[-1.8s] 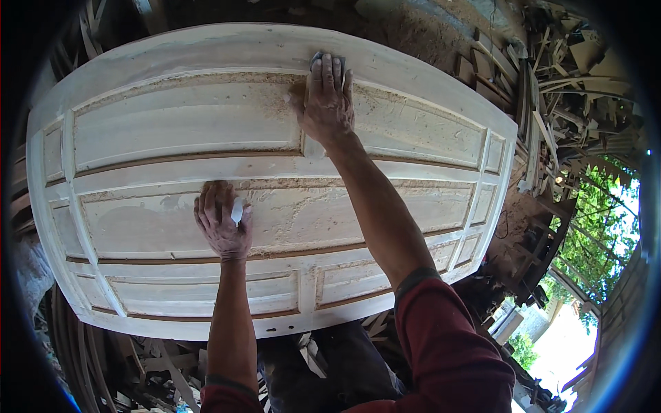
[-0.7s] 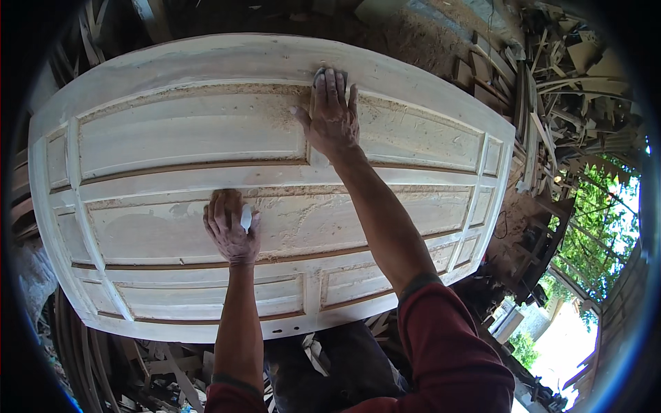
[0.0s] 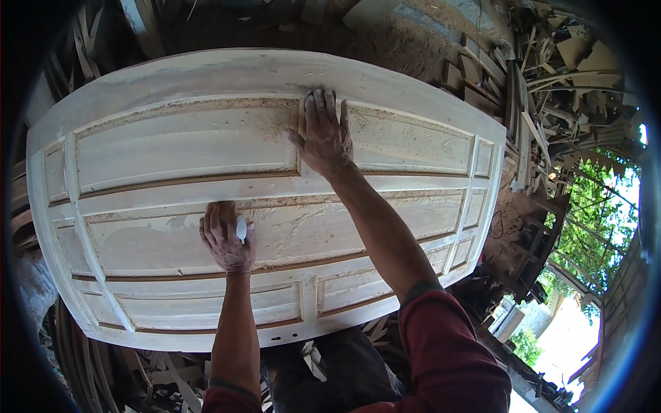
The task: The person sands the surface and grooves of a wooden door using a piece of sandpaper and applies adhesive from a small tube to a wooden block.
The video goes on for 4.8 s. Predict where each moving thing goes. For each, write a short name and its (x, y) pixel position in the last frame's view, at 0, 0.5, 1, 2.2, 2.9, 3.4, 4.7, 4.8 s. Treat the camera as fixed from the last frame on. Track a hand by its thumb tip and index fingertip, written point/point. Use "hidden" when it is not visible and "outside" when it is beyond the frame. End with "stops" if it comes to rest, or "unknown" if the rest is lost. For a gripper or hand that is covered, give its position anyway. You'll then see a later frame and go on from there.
small white glue bottle: (242, 229) (242, 227) (232, 227) (244, 224) (246, 222) (240, 224) (389, 208) (389, 207)
folded gray sandpaper: (317, 96) (320, 102) (305, 147) (309, 96) (444, 200) (432, 163) (470, 155) (468, 158)
left hand: (252, 221)/(232, 203) (254, 221)/(234, 200) (245, 221)/(224, 201) (255, 215)/(233, 197) (253, 215)/(234, 197) (259, 215)/(244, 196) (397, 207)/(387, 187) (397, 207)/(386, 187)
right hand: (287, 128)/(313, 88) (300, 129)/(317, 105) (301, 169)/(305, 145) (319, 117)/(304, 103) (428, 207)/(429, 188) (429, 179)/(429, 168) (464, 157)/(468, 149) (464, 160)/(466, 152)

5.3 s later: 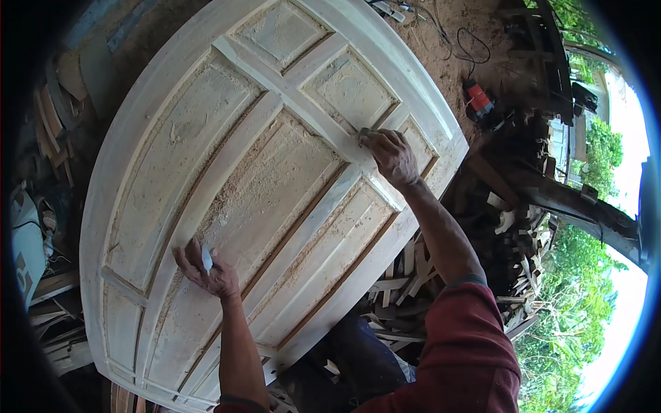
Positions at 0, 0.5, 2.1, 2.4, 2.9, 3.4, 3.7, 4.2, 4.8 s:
small white glue bottle: (207, 259) (203, 262) (214, 254) (212, 256) (207, 263) (221, 245) (197, 362) (211, 406) (205, 403)
folded gray sandpaper: (366, 136) (359, 134) (309, 96) (313, 103) (282, 95) (314, 190) (236, 291) (201, 350) (163, 391)
left hand: (209, 250)/(191, 240) (207, 251)/(190, 243) (217, 247)/(198, 238) (216, 247)/(197, 239) (215, 248)/(195, 242) (233, 246)/(204, 243) (196, 358)/(184, 355) (207, 403)/(206, 403) (202, 402)/(200, 404)
right hand: (370, 149)/(362, 135) (364, 153)/(357, 140) (324, 131)/(326, 122) (314, 116)/(317, 110) (293, 105)/(300, 100) (326, 196)/(314, 191) (254, 296)/(240, 299) (209, 350)/(205, 353) (168, 389)/(165, 391)

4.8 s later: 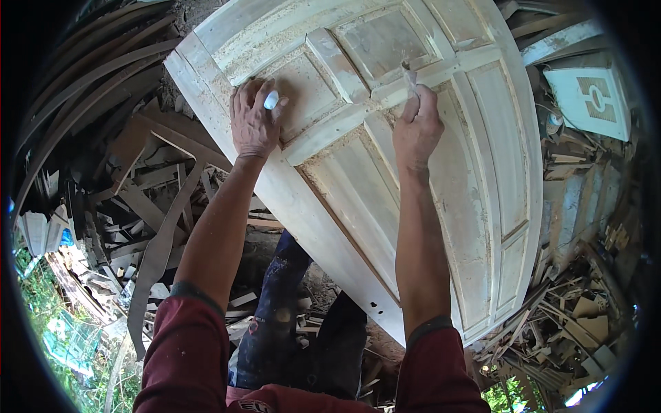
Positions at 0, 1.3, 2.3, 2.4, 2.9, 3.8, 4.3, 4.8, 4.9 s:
small white glue bottle: (272, 100) (274, 111) (284, 111) (282, 114) (281, 114) (285, 111) (281, 108) (277, 107) (283, 103)
folded gray sandpaper: (410, 78) (338, 39) (345, 50) (323, 66) (344, 69) (305, 35) (320, 53) (324, 61) (332, 47)
right hand: (409, 101)/(411, 89) (393, 101)/(378, 86) (390, 116)/(383, 101) (390, 117)/(379, 100) (385, 136)/(387, 107) (386, 83)/(368, 73) (392, 94)/(374, 82) (395, 99)/(378, 87) (396, 92)/(378, 80)

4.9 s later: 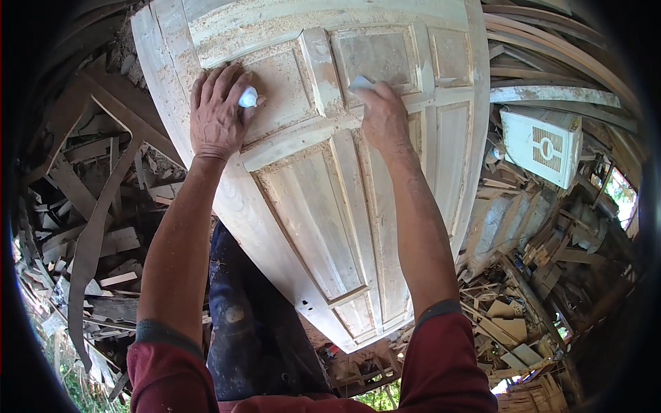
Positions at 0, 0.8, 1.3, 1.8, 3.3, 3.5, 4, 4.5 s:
folded gray sandpaper: (360, 85) (381, 123) (392, 145) stops
right hand: (364, 110)/(350, 94) (360, 138)/(353, 105) (347, 151)/(352, 115) (350, 156)/(342, 122) (351, 144)/(345, 113) (358, 138)/(357, 110) (353, 140)/(352, 109) (358, 127)/(350, 104)

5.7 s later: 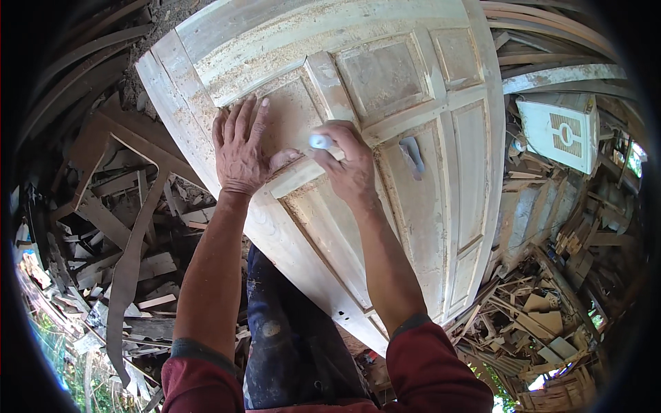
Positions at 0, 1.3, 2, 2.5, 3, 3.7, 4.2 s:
small white glue bottle: (321, 141) (379, 158) (380, 158) (384, 157) (286, 145) (267, 149) (265, 151)
folded gray sandpaper: (412, 156) (412, 156) (412, 156) (412, 156) (412, 156) (413, 153) (377, 154)
right hand: (313, 152)/(317, 130) (373, 159)/(381, 153) (375, 159)/(381, 153) (383, 160)/(389, 152) (294, 151)/(293, 132) (406, 162)/(414, 146) (380, 160)/(380, 153)

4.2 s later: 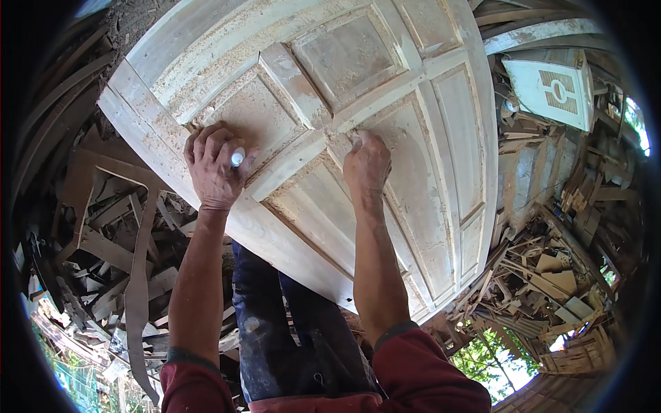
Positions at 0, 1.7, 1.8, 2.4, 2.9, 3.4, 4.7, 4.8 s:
folded gray sandpaper: (354, 137) (353, 124) (344, 130) (320, 119) (321, 109) (264, 41) (274, 18) (268, 36)
right hand: (360, 143)/(360, 135) (348, 143)/(344, 123) (351, 144)/(348, 125) (318, 130)/(324, 114) (323, 123)/(322, 109) (271, 64)/(275, 40) (281, 34)/(272, 21) (278, 50)/(271, 38)

